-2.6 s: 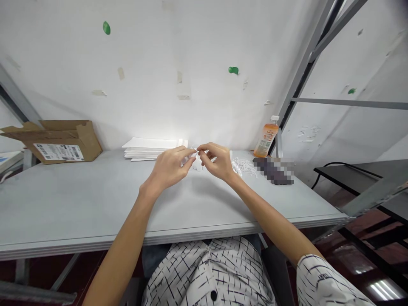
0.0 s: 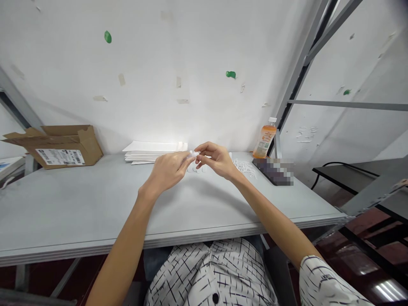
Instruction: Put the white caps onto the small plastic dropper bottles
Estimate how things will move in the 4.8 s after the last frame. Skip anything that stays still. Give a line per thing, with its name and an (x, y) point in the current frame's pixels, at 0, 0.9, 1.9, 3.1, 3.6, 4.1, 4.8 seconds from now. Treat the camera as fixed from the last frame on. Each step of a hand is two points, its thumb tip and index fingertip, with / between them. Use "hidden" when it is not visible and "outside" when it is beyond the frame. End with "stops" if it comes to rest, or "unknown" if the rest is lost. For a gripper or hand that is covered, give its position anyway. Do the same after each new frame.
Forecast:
white bottle cap: (196, 154) (196, 155) (196, 156) (197, 155) (196, 154) (196, 155) (227, 143)
right hand: (196, 157)/(197, 154) (195, 157)/(194, 154) (195, 158)/(196, 156) (199, 158)/(198, 155) (198, 155)/(197, 153) (197, 157)/(196, 154) (224, 143)/(225, 142)

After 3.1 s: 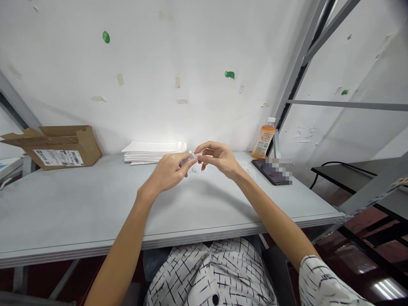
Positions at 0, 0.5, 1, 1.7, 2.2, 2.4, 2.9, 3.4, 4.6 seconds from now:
white bottle cap: (196, 156) (195, 155) (196, 155) (227, 143) (225, 158) (225, 167) (225, 169) (225, 169) hidden
left hand: (196, 158)/(192, 170) (195, 159)/(193, 168) (196, 158)/(193, 168) (194, 158)/(184, 170) (193, 159)/(184, 170) (193, 159)/(185, 171) (194, 159)/(186, 171) (194, 160)/(185, 171) (195, 168)/(198, 157)
right hand: (198, 158)/(197, 155) (197, 155)/(196, 153) (196, 157)/(195, 154) (223, 143)/(224, 142) (225, 161)/(226, 163) (225, 167)/(227, 168) (231, 166)/(226, 169) (231, 165)/(226, 167) (200, 159)/(199, 166)

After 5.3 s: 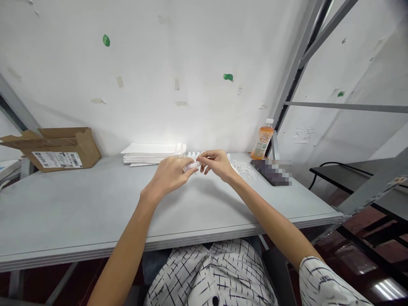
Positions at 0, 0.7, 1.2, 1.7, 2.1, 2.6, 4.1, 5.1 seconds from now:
small plastic dropper bottle: (192, 165) (193, 162) (186, 165) (188, 164) (187, 166) (187, 166) (186, 161) (183, 160)
thin white plastic seal ring: hidden (199, 158) (238, 144) (243, 156) (239, 160) (238, 162) hidden hidden
small dropper tip: hidden hidden hidden hidden hidden hidden (191, 155) (210, 139)
left hand: (197, 167)/(193, 170) (195, 164)/(187, 172) (192, 165)/(186, 169) (193, 166)/(189, 170) (192, 167)/(188, 171) (193, 167)/(188, 171) (194, 163)/(187, 168) (191, 159)/(191, 154)
right hand: (197, 158)/(198, 164) (200, 155)/(198, 159) (241, 141)/(238, 143) (242, 155)/(241, 155) (240, 160)/(238, 159) (239, 161)/(237, 160) (193, 155)/(192, 158) (209, 140)/(210, 140)

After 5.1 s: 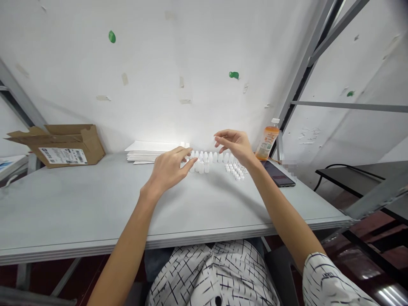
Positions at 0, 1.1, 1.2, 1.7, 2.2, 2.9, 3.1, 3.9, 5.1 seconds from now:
small plastic dropper bottle: (187, 159) (188, 161) (188, 161) (192, 167) (192, 167) hidden hidden hidden hidden
small plastic dropper bottle: (207, 167) (207, 167) (207, 167) (207, 167) (207, 166) (210, 171) (201, 172) (190, 165) (194, 161)
white bottle cap: (207, 161) (207, 161) (207, 161) (207, 161) (207, 158) (213, 162) (206, 163) (197, 161) (205, 158)
small dropper tip: (215, 138) (215, 155) (215, 155) (216, 154) hidden hidden hidden hidden hidden
left hand: (195, 158)/(195, 153) (195, 159)/(194, 158) (195, 159)/(195, 158) (192, 157)/(192, 158) (192, 158)/(193, 159) (194, 159)/(193, 161) (202, 166)/(198, 163) (195, 163)/(196, 164) (197, 161)/(196, 166)
right hand: (214, 139)/(215, 139) (218, 155)/(216, 155) (218, 155)/(216, 155) (218, 154)/(216, 153) (208, 157)/(205, 156) (216, 161)/(213, 164) (208, 161)/(208, 163) (202, 161)/(196, 163) (208, 159)/(205, 161)

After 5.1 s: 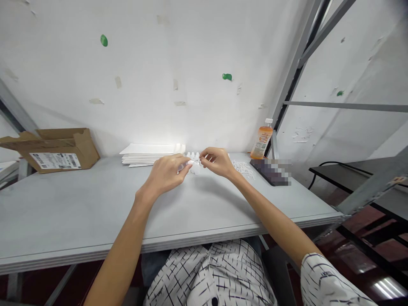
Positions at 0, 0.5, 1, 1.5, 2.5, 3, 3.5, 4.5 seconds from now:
white bottle cap: (198, 160) (196, 159) (191, 161) (194, 158) (195, 157) (193, 158) (192, 158) (189, 160)
left hand: (192, 163)/(191, 167) (188, 165)/(192, 161) (190, 165)/(191, 159) (190, 164)/(190, 159) (193, 158)/(193, 162) (192, 157)/(191, 164) (189, 156)/(188, 168) (190, 155)/(180, 171)
right hand: (203, 160)/(200, 162) (200, 160)/(196, 160) (191, 161)/(193, 168) (195, 154)/(199, 166) (197, 151)/(201, 165) (196, 152)/(200, 163) (195, 154)/(198, 163) (193, 160)/(191, 162)

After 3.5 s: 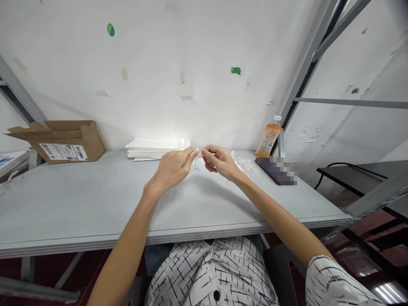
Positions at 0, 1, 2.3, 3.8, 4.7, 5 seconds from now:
white bottle cap: (200, 153) (198, 154) (201, 152) (228, 165) (228, 170) (229, 169)
right hand: (201, 149)/(204, 159) (199, 156)/(197, 157) (202, 149)/(201, 153) (231, 169)/(231, 169) (231, 169)/(229, 171) (234, 168)/(231, 171)

